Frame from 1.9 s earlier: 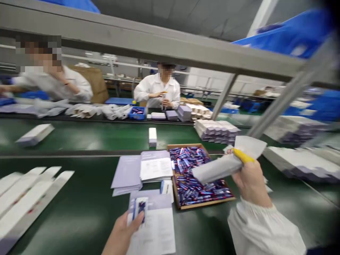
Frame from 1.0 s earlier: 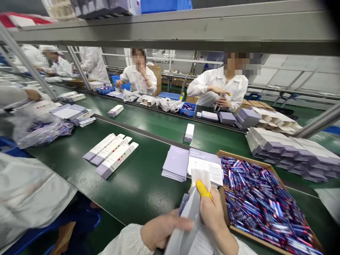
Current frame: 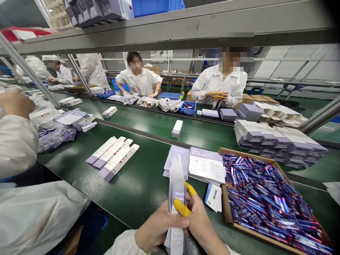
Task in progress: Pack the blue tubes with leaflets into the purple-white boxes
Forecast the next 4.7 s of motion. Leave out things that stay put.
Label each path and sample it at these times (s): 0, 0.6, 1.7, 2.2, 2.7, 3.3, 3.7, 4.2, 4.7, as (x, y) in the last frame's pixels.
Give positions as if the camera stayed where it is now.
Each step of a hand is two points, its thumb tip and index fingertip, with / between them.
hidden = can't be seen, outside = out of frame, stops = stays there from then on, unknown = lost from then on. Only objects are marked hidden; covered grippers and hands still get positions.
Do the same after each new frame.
white wrapped pouch: (177, 174) (197, 165) (216, 152) (201, 148) (191, 161) (170, 186) (164, 186) hidden hidden
purple leaflet bundle with blue tubes: (177, 209) (184, 194) (197, 174) (173, 171) (174, 181) hidden hidden hidden hidden
purple-white box: (120, 162) (120, 162) (142, 177) (145, 194) (153, 198) (175, 183) (162, 181) (154, 185) (150, 194)
left hand: (191, 224)/(193, 207) (178, 211)/(176, 190) (138, 186)/(138, 172) (148, 199)/(152, 183) (155, 204)/(159, 191) (172, 195)/(171, 181) (175, 194)/(170, 179) (168, 192)/(160, 187) (177, 196)/(162, 174)
right hand: (176, 203)/(181, 188) (182, 194)/(188, 195) (207, 170)/(206, 168) (173, 174)/(182, 171) (180, 175)/(187, 169) (171, 192)/(169, 187) (170, 193)/(166, 181) (179, 178)/(179, 166) (164, 201)/(165, 181)

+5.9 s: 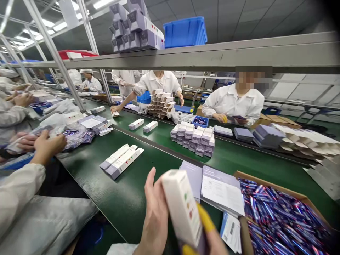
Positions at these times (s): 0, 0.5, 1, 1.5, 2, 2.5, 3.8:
purple-white box: (183, 211) (232, 151) stops
purple booklet: (192, 177) (192, 177) (191, 176) (186, 218) (182, 231) (184, 244) outside
white and purple leaflet: (222, 189) (222, 189) (222, 189) (202, 199) (193, 213) (194, 228) (209, 250)
small barcode card: (231, 231) (231, 231) (231, 231) (231, 230) (232, 230) (232, 229) (196, 225)
left hand: (150, 198)/(150, 171) (176, 186)/(175, 183) (189, 175)/(182, 170) (179, 188)/(188, 191) (183, 199)/(184, 193) (185, 209)/(188, 205) (196, 218)/(197, 215)
right hand: (188, 236)/(191, 203) (234, 169)/(234, 171) (230, 204)/(223, 206) (209, 227)/(199, 219) (212, 237)/(208, 226) (239, 251)/(231, 252) (256, 229)/(257, 226)

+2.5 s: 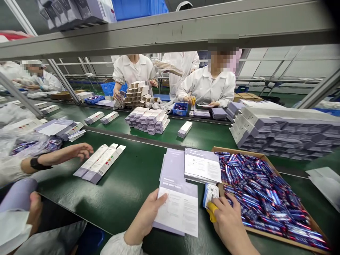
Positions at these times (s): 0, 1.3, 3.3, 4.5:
purple booklet: (167, 223) (181, 239) (194, 252) (179, 223)
white and purple leaflet: (178, 206) (194, 219) (209, 228) (198, 254)
small barcode card: (211, 196) (178, 203) (190, 204) hidden
small pack of blue tubes: hidden (237, 191) (189, 205) hidden
white wrapped pouch: (327, 186) (327, 186) hidden (187, 212)
left hand: (168, 192)/(172, 188) (179, 197)/(182, 193) (195, 205)/(196, 213) (199, 237)/(199, 221)
right hand: (218, 210)/(212, 213) (228, 190)/(229, 187) unknown

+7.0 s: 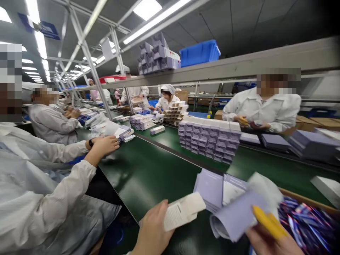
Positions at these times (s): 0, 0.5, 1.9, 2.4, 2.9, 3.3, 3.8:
purple booklet: (237, 215) (217, 204) hidden hidden hidden hidden hidden
white wrapped pouch: (265, 191) (257, 184) hidden hidden hidden hidden hidden
purple-white box: (180, 212) (187, 223) hidden hidden (198, 224) (207, 226) (200, 218)
left hand: (169, 223)/(168, 208) (190, 237)/(186, 214) (137, 158)/(146, 161) (131, 158)/(140, 162) (212, 239)/(193, 198) (215, 239)/(202, 201) (211, 223)/(194, 195)
right hand: (256, 208)/(253, 203) (222, 206)/(236, 211) unknown

